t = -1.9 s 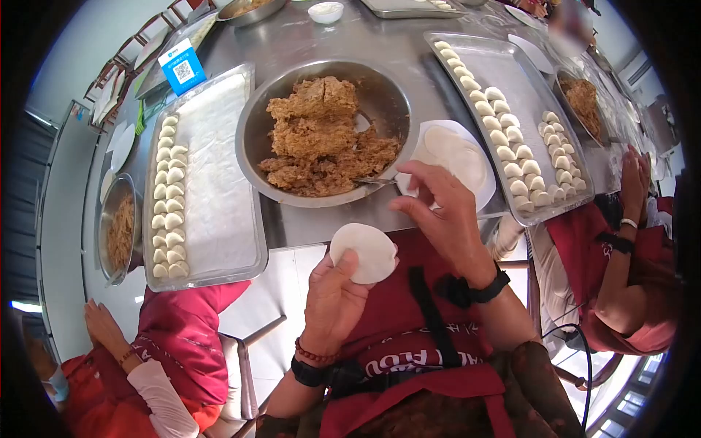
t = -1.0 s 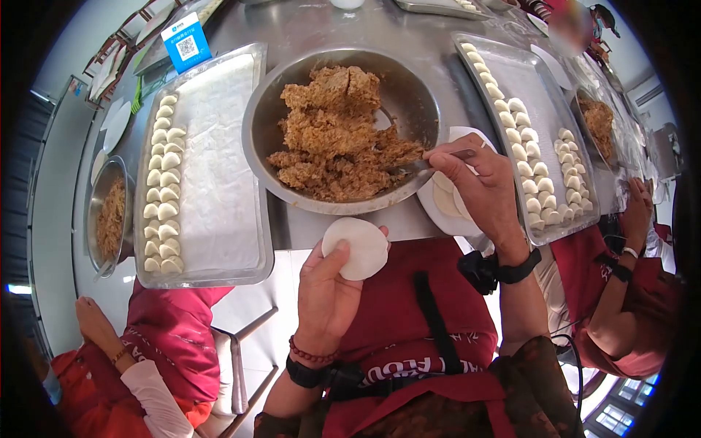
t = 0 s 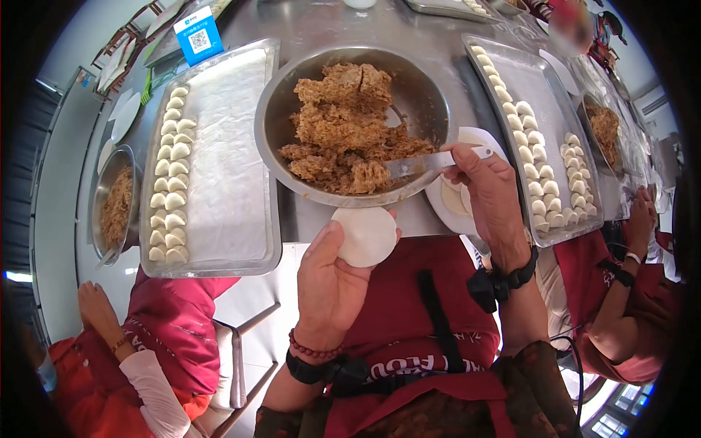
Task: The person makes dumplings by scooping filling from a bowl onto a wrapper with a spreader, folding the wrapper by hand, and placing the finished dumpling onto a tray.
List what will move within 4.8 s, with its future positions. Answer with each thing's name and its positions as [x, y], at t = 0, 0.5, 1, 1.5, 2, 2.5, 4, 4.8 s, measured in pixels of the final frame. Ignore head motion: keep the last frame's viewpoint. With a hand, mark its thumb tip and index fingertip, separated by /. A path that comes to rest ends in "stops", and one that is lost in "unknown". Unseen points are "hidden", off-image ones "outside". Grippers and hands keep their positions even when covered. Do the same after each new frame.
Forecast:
round white dumpling wrapper: [363, 233] [355, 233] [353, 241] [347, 241] [345, 242] [358, 218] [330, 240] [343, 237]
flat metal filling spreader: [432, 162] [415, 171] [423, 170] [432, 173] [430, 176] [444, 148] [385, 269] [401, 173]
right hand: [462, 152]/[444, 153] [433, 163]/[420, 164] [453, 161]/[436, 161] [458, 162]/[440, 164] [463, 159]/[441, 164] [489, 136]/[459, 136] [421, 311]/[422, 298] [419, 179]/[412, 164]

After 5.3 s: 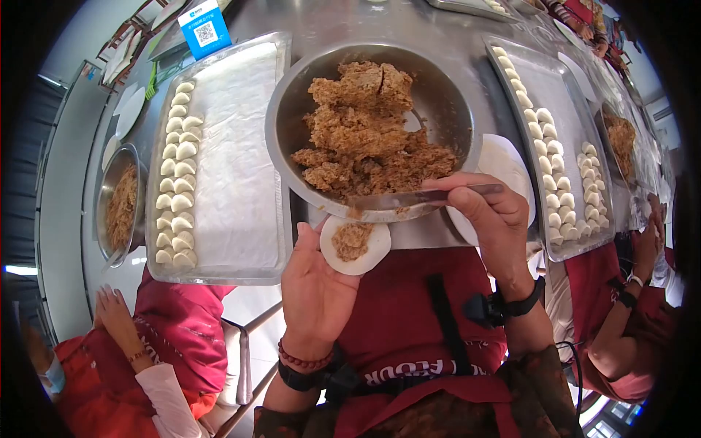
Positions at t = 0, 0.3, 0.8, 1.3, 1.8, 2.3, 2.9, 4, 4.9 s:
round white dumpling wrapper: [355, 243] [357, 247] [383, 248] [385, 253] [383, 260] [374, 262] [398, 276] [404, 272] [433, 281]
flat metal filling spreader: [418, 197] [448, 203] [457, 212] [421, 267] [431, 302] [449, 280] hidden [444, 192] [444, 192]
left hand: [297, 224]/[343, 204] [302, 229]/[347, 210] [328, 226]/[375, 211] [330, 229]/[379, 216] [329, 238]/[380, 230] [320, 241]/[361, 234] [346, 255]/[388, 249] [346, 250]/[395, 238] [386, 261]/[434, 250]
right hand: [452, 194]/[439, 184] [488, 208]/[474, 191] [494, 222]/[483, 207] [442, 305]/[444, 292] [463, 333]/[457, 331] [475, 314]/[474, 302] [442, 202]/[445, 205] [489, 269]/[494, 237] [479, 297]/[489, 262]

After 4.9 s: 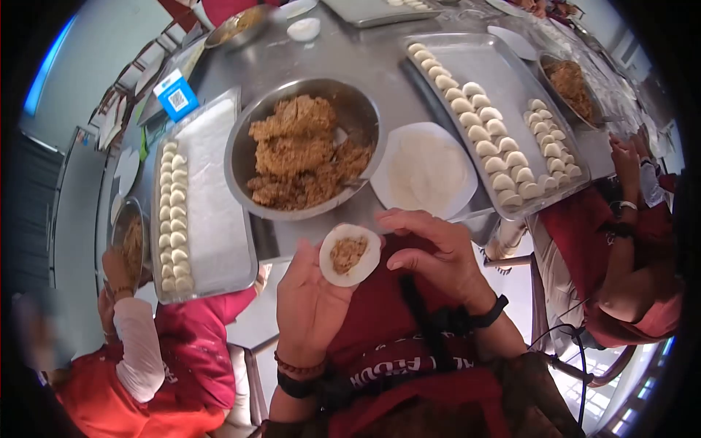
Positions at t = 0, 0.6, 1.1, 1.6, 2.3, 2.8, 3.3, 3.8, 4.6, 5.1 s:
round white dumpling wrapper: [349, 254] [357, 256] [358, 262] [356, 264] [342, 260] [339, 259] [346, 266] [342, 261] [349, 262] [351, 270]
left hand: [300, 241]/[346, 229] [303, 242]/[348, 229] [376, 269]/[369, 236] [363, 265]/[359, 238] [350, 269]/[338, 235] [355, 267]/[336, 232] [363, 277]/[346, 242] [349, 270]/[341, 239] [363, 268]/[350, 234] [368, 271]/[349, 230]
right hand: [392, 260]/[384, 224] [385, 277]/[374, 263] [373, 257]/[366, 247] [367, 254]/[359, 238] [374, 231]/[369, 222] [364, 249]/[359, 225] [369, 260]/[361, 247] [363, 253]/[354, 230] [369, 250]/[366, 246] [371, 259]/[360, 250]

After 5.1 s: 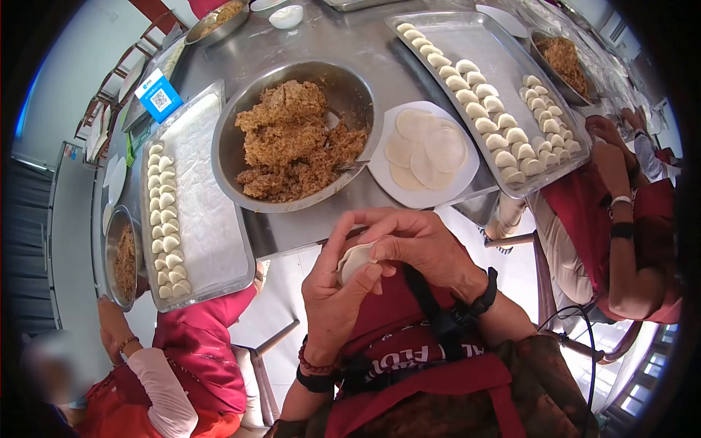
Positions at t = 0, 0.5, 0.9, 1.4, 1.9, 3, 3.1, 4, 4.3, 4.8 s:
round white dumpling wrapper: [356, 262] [360, 254] [361, 262] [351, 262] [351, 244] [361, 244] [361, 244] [354, 262] [359, 262] [350, 267]
left hand: [375, 262]/[350, 218] [367, 259]/[361, 226] [341, 257]/[365, 230] [305, 248]/[358, 234] [324, 257]/[328, 236] [334, 245]/[336, 237] [332, 245]/[341, 233] [331, 242]/[358, 226] [331, 250]/[360, 227] [327, 250]/[341, 237]
right hand: [377, 248]/[364, 239] [374, 248]/[368, 239] [371, 258]/[365, 249] [364, 253]/[365, 251] [366, 234]/[362, 232] [372, 231]/[362, 225] [372, 230]/[363, 225] [372, 256]/[366, 246] [368, 261]/[366, 254] [365, 267]/[360, 256]

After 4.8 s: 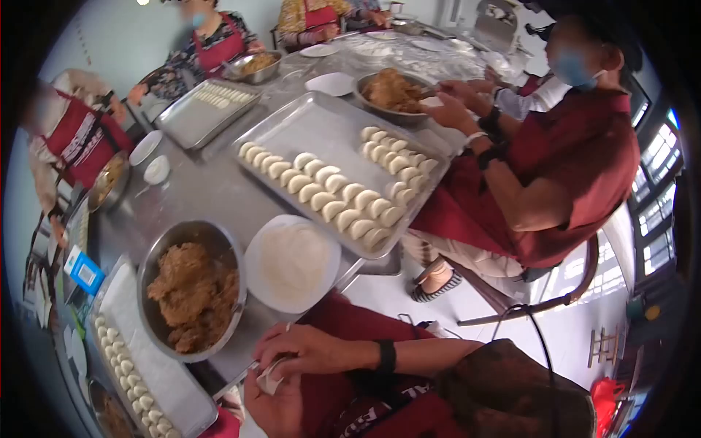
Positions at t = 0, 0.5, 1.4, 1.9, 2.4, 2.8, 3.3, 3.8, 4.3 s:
left hand: [250, 372]/[257, 358] [249, 376]/[260, 360] [258, 361]/[275, 344] [238, 364]/[277, 344] [248, 368]/[265, 351] [253, 367]/[272, 351] [240, 367]/[271, 348] [249, 371]/[267, 352] [254, 366]/[270, 351]

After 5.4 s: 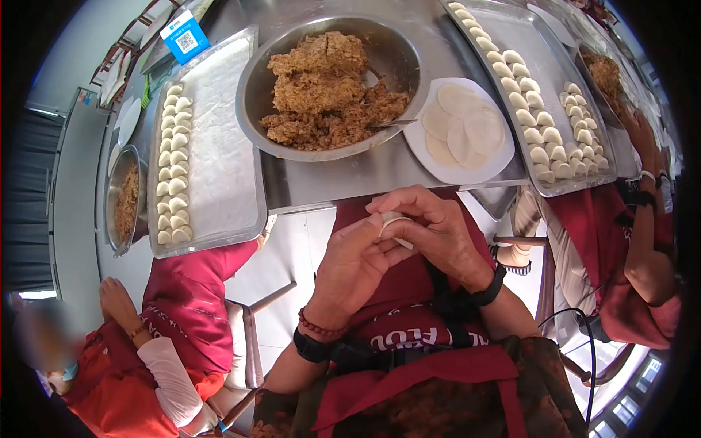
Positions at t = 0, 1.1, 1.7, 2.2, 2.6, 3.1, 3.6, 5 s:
left hand: [371, 215]/[397, 208] [344, 203]/[402, 198] [349, 202]/[406, 196] [350, 201]/[409, 195] [338, 203]/[392, 194] [356, 207]/[385, 190] [359, 209]/[388, 192] [369, 195]/[397, 176]
right hand: [391, 223]/[382, 210] [391, 241]/[384, 232] [393, 242]/[382, 227] [400, 230]/[391, 218] [396, 228]/[387, 213] [392, 229]/[383, 204] [395, 234]/[389, 193] [416, 214]/[412, 200]

